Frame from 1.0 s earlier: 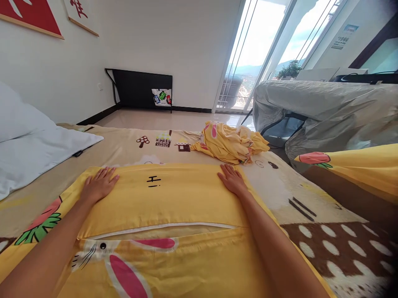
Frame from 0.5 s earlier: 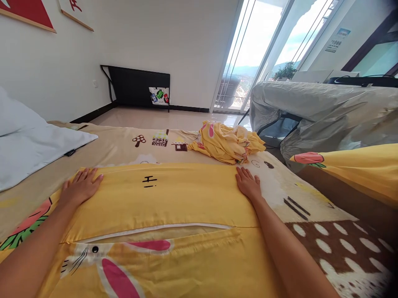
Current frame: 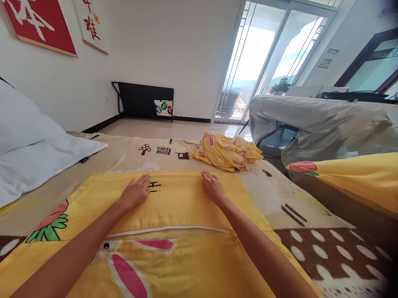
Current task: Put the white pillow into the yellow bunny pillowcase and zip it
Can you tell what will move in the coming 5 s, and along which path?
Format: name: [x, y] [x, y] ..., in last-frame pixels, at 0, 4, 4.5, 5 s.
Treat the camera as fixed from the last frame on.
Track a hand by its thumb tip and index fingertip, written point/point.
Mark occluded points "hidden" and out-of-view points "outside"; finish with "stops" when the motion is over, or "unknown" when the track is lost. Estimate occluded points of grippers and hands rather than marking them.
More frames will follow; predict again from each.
left hand: [156, 188]/[158, 179] outside/[156, 274] unknown
right hand: [200, 182]/[198, 172] outside/[162, 268] outside/[199, 272] outside/[222, 271]

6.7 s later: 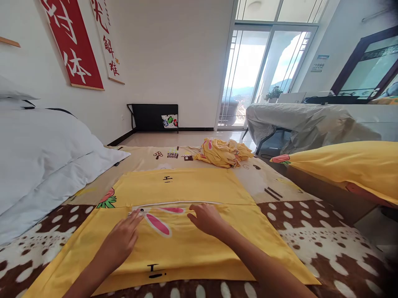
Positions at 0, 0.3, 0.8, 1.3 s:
yellow bunny pillowcase: [174, 215] [182, 213] [182, 210] [185, 210]
right hand: [190, 214]/[190, 215] [178, 218]/[174, 215] [179, 219]/[178, 222] [174, 228]/[176, 228]

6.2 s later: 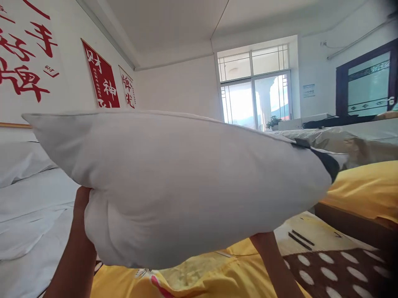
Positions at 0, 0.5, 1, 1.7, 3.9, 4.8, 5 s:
white pillow with dark trim: [183, 186] [233, 197] [226, 223] [214, 222] [244, 216] [223, 218] [218, 218]
right hand: [250, 211]/[245, 207] [301, 218]/[292, 212] [303, 220]/[319, 211] [179, 191]/[185, 186] [182, 235]/[182, 231] unknown

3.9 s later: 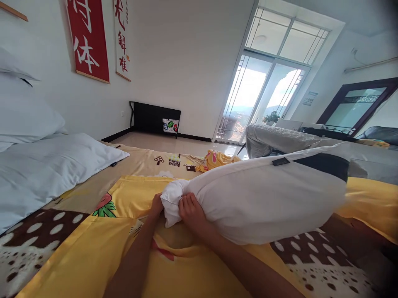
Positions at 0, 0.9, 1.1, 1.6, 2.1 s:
white pillow with dark trim: [258, 199] [242, 198] [238, 198] [235, 203] [229, 202]

